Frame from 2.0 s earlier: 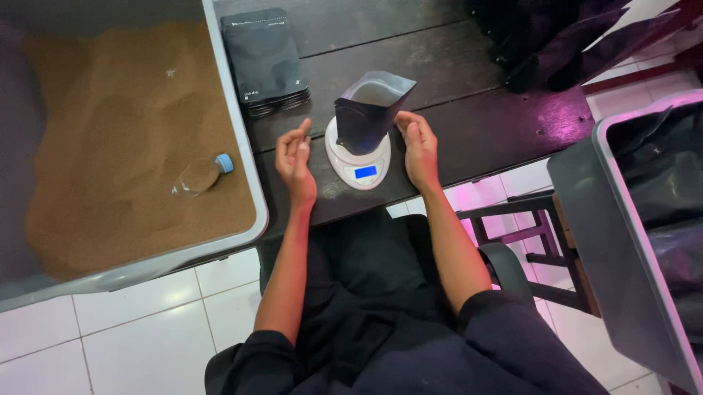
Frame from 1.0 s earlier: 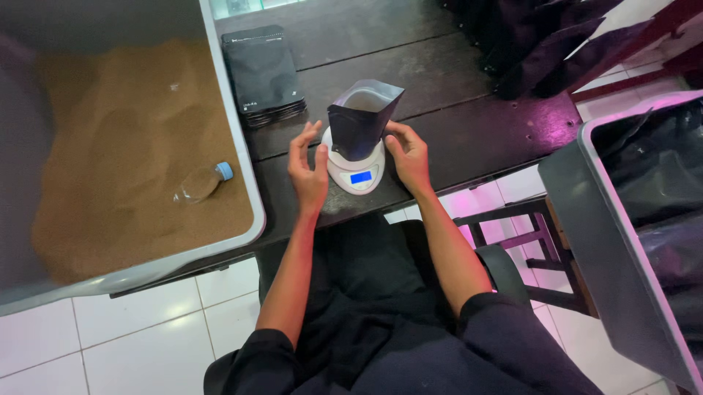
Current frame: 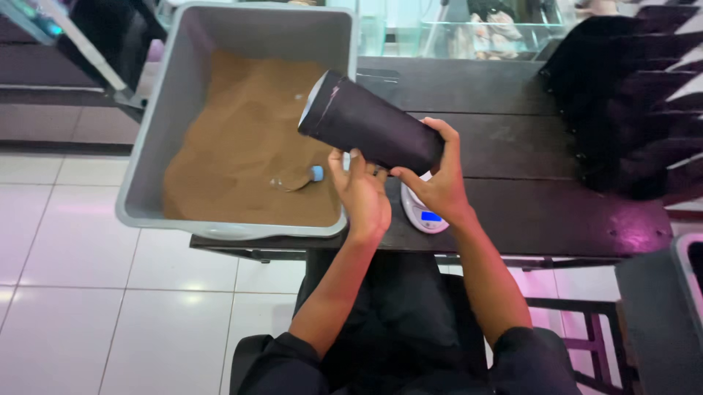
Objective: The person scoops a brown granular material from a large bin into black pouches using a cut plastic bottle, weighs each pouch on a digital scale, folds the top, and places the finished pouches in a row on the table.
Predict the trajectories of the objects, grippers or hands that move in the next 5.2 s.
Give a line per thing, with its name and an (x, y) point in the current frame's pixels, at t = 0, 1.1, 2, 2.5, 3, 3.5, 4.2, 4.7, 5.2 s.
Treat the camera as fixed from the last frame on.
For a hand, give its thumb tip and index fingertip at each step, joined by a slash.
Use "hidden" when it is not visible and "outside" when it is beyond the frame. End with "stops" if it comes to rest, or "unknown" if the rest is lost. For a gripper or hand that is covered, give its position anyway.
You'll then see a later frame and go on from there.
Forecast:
filled black stand-up pouch: (371, 124) (353, 123) (450, 145) (446, 159) (443, 159) (443, 159) (443, 159) (443, 159) (434, 145)
left hand: (354, 149)/(345, 140) (353, 151)/(340, 139) (422, 155)/(424, 138) (419, 171)/(416, 145) (385, 169)/(385, 154) (387, 170)/(388, 158) (386, 171)/(388, 160) (395, 170)/(394, 156) (411, 155)/(412, 156)
right hand: (392, 168)/(431, 117) (386, 151)/(390, 97) (431, 186)/(450, 154) (446, 187)/(467, 154) (486, 178)/(477, 165) (492, 178)/(475, 168) (484, 179)/(472, 170) (469, 179)/(467, 169) (462, 163)/(461, 157)

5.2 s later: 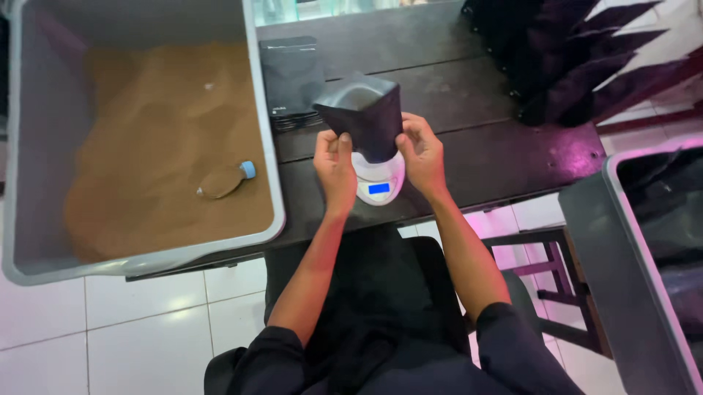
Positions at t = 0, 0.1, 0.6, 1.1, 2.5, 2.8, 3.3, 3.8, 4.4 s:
filled black stand-up pouch: (366, 118) (354, 112) (288, 121) (275, 125) (390, 135) (388, 138) (388, 138) (388, 138) (382, 130)
left hand: (344, 136)/(345, 136) (336, 136)/(335, 139) (302, 145)/(278, 133) (301, 146)/(285, 133) (361, 154)/(360, 131) (336, 157)/(336, 138) (333, 159)/(336, 147) (340, 161)/(340, 148) (353, 145)/(353, 143)
right hand: (397, 134)/(396, 128) (377, 149)/(393, 114) (324, 151)/(333, 92) (325, 144)/(295, 82) (380, 169)/(400, 129) (427, 153)/(424, 131) (419, 153)/(418, 138) (411, 154)/(411, 143) (414, 146)/(412, 143)

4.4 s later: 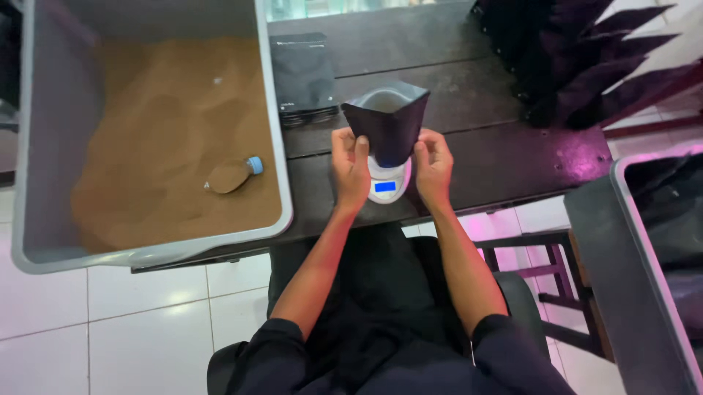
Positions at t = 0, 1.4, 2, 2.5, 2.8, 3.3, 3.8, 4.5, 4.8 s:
filled black stand-up pouch: (388, 124) (308, 112) (385, 125) (394, 138) (394, 138) (394, 138) (396, 135) (170, 150) (134, 164)
left hand: (359, 139)/(359, 136) (318, 138)/(293, 124) (360, 142)/(363, 122) (356, 152)/(352, 121) (330, 156)/(327, 132) (336, 158)/(334, 135) (364, 148)/(374, 133) (204, 163)/(110, 140) (171, 175)/(66, 153)
right hand: (419, 141)/(418, 138) (341, 138)/(353, 79) (380, 167)/(399, 132) (418, 155)/(419, 132) (432, 156)/(429, 139) (426, 155)/(426, 141) (415, 149)/(419, 147) (234, 166)/(225, 150) (263, 184)/(237, 161)

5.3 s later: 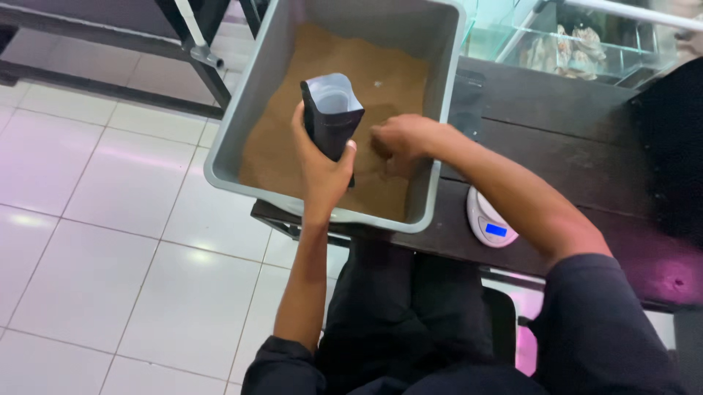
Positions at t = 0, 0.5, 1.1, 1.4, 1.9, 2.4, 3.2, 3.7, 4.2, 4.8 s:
filled black stand-up pouch: (332, 123) (357, 128) (348, 125) (344, 117) (463, 109) (548, 164) (512, 176) (512, 176) (516, 179) (570, 229)
cut plastic bottle scoop with blue cap: (381, 146) (407, 63) (395, 79) (377, 147) stops
left hand: (350, 139)/(300, 97) (362, 158)/(327, 106) (358, 151)/(313, 104) (363, 140)/(306, 91) (477, 136)/(436, 77) (564, 187)/(538, 137) (469, 177)/(465, 153) (456, 179)/(454, 158) (498, 183)/(501, 176) (553, 230)/(563, 207)
right hand: (387, 170)/(388, 156) (439, 89)/(421, 41) (414, 100)/(408, 65) (390, 135)/(387, 106) (448, 171)/(455, 127) (541, 186)/(557, 160) (563, 208)/(563, 186) (534, 205)/(541, 186) (527, 202)/(531, 194) (580, 252)/(585, 247)

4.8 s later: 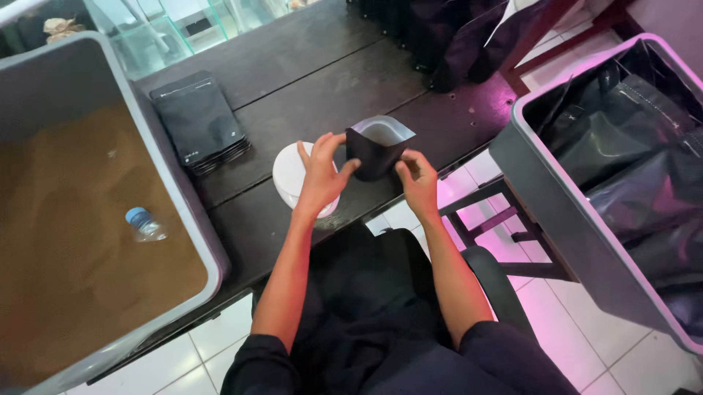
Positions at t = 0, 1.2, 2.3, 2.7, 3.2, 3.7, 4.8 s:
filled black stand-up pouch: (376, 149) (381, 156) (385, 160) (384, 160) (384, 159) (384, 162) (405, 121)
left hand: (360, 164)/(351, 140) (382, 152)/(375, 147) (388, 154)/(382, 145) (376, 149)/(375, 140) (368, 144)/(372, 140) (387, 152)/(386, 141) (402, 135)/(391, 120)
right hand: (397, 160)/(398, 153) (389, 152)/(393, 151) (391, 148)/(397, 144) (401, 147)/(406, 145) (409, 146)/(417, 153) (404, 143)/(400, 144) (389, 153)/(407, 132)

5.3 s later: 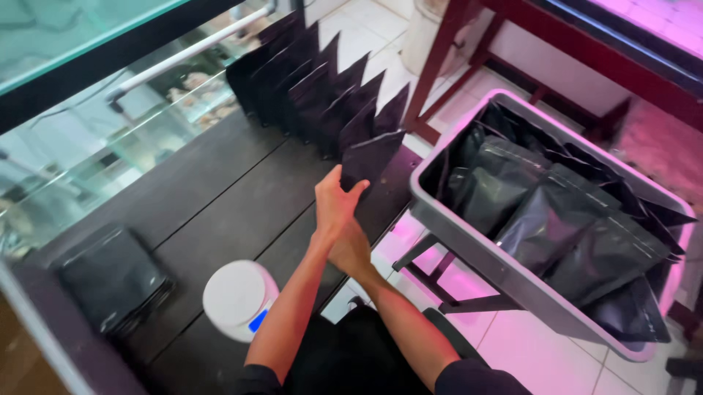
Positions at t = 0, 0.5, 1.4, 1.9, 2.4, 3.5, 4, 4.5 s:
filled black stand-up pouch: (368, 161) (392, 158) (398, 135) stops
flat empty black pouch: (110, 276) (110, 276) (110, 276) (110, 276) (110, 276) (110, 276) (115, 275) (189, 264)
left hand: (368, 182)/(354, 172) (393, 183)/(376, 163) (402, 167)/(382, 164) (403, 165)/(382, 165) (381, 195)/(378, 183) (163, 316)/(160, 304) (182, 326)/(180, 310) (172, 297)/(148, 294)
right hand: (319, 243)/(327, 217) (315, 240)/(317, 219) (326, 250)/(327, 236) (321, 248)/(325, 228) (324, 238)/(332, 233) (141, 290)/(119, 278) (120, 264)/(125, 260) (221, 206)/(219, 226)

